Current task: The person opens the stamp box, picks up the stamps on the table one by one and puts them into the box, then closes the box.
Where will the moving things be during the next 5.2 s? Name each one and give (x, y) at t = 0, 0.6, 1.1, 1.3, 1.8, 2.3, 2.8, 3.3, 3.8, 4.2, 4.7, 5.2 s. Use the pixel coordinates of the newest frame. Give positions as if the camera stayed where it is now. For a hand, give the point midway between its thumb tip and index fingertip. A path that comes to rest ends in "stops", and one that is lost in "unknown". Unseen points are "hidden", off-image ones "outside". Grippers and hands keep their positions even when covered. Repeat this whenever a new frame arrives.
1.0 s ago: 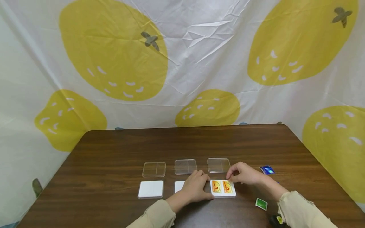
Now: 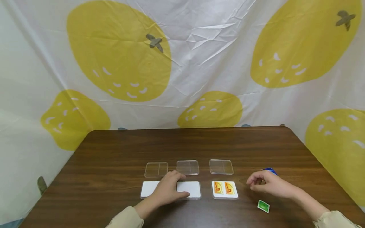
green stamp with white border: (263, 206) (263, 206) (263, 206) (263, 206) (263, 206) (262, 206) (251, 199) (231, 191) (209, 186) (192, 186) (182, 188) (183, 190)
left hand: (190, 182) (180, 186) stops
right hand: (247, 182) (261, 200) (261, 203) (262, 203) (261, 201) (262, 198) (254, 193) (235, 186) (214, 180) (197, 181) (189, 184) (190, 185)

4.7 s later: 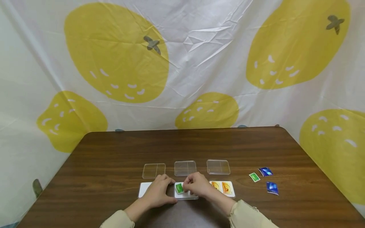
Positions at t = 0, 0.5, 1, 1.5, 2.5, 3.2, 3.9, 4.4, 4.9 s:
right hand: (186, 184) (188, 185) (193, 183) (221, 173) (250, 173) (252, 172) (252, 171) (252, 171) (251, 168)

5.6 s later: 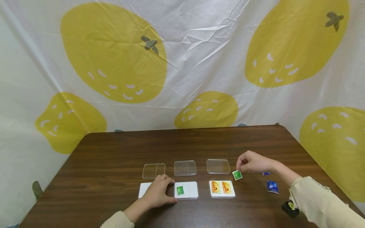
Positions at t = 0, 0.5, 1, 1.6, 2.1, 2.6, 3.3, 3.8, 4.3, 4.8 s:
green stamp with white border: (237, 175) (220, 176) (206, 179) (194, 184) (190, 188) stops
left hand: (178, 188) (178, 188) (179, 188) (179, 188) (179, 188) (178, 188) (175, 185) (148, 186) stops
right hand: (238, 167) (222, 169) (209, 171) (198, 177) (194, 180) (193, 180) (207, 177) (232, 176) (259, 164) (265, 168)

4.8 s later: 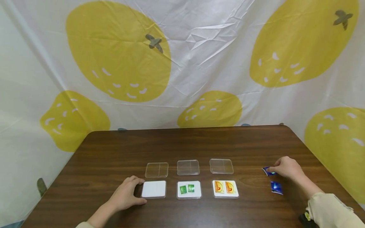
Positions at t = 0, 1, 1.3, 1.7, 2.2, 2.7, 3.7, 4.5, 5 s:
blue stamp: (269, 171) (268, 171) (268, 172) (267, 171) (264, 171) (256, 170) (208, 172) (169, 182) (153, 187)
right hand: (269, 168) (271, 164) (267, 168) (267, 166) (264, 164) (255, 162) (209, 163) (173, 173) (158, 178)

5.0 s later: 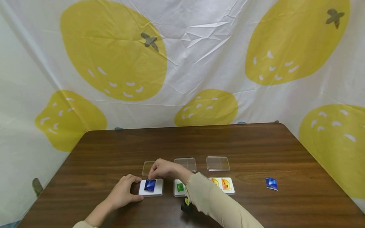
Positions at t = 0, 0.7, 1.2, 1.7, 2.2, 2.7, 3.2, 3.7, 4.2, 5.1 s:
right hand: (155, 176) (151, 176) (151, 175) (162, 172) (187, 173) (222, 169) (252, 169) (265, 179) (268, 179) (268, 176)

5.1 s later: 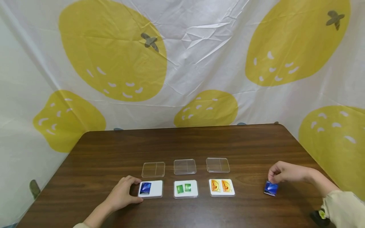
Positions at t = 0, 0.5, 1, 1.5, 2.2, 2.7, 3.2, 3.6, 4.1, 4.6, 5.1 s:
blue stamp: (271, 188) (252, 185) (226, 182) (200, 179) (169, 184) (159, 187) stops
right hand: (268, 177) (250, 175) (225, 172) (201, 169) (173, 174) (162, 177) (160, 177) (159, 177) (161, 171) (164, 160) (164, 163)

